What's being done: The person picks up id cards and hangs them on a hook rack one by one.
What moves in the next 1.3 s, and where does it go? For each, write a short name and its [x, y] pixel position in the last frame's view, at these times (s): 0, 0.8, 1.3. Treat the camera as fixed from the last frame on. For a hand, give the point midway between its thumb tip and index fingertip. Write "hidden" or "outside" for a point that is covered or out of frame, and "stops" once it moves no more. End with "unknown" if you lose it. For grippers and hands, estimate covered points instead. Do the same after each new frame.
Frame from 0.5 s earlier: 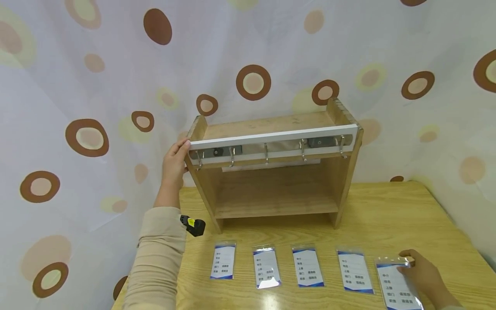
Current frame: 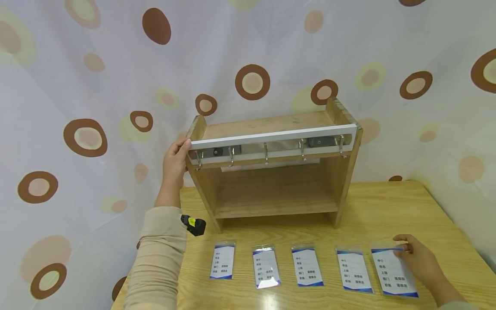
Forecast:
blue and white ID card: [394, 270] [361, 238] hidden
right hand: [394, 241] [369, 213] unknown

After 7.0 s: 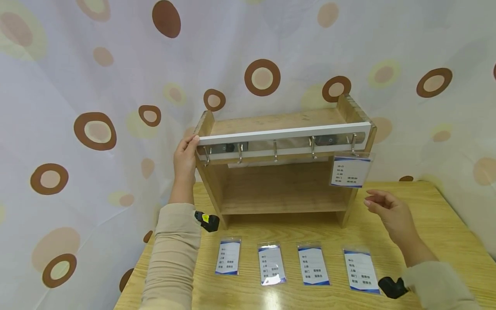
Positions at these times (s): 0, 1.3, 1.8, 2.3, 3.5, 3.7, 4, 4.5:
blue and white ID card: [361, 271] [361, 271] [361, 271] [361, 270] [359, 269] [359, 267] [357, 263] [355, 257]
right hand: [366, 195] [360, 233] [360, 240] [359, 245] [364, 249] [363, 244] [361, 240] [358, 233]

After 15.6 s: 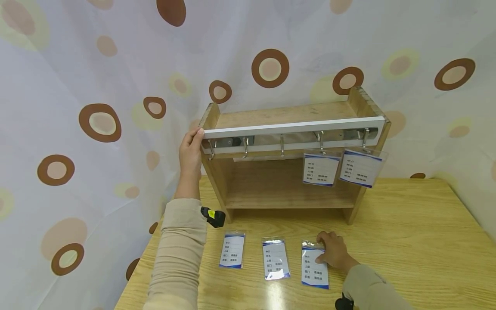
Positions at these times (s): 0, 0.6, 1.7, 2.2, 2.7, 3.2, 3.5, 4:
blue and white ID card: [315, 266] [318, 262] [315, 248] [311, 239] [307, 231] [302, 218] [299, 210] [297, 199]
right hand: [319, 247] [324, 242] [320, 226] [317, 219] [314, 211] [311, 197] [309, 189] [305, 179]

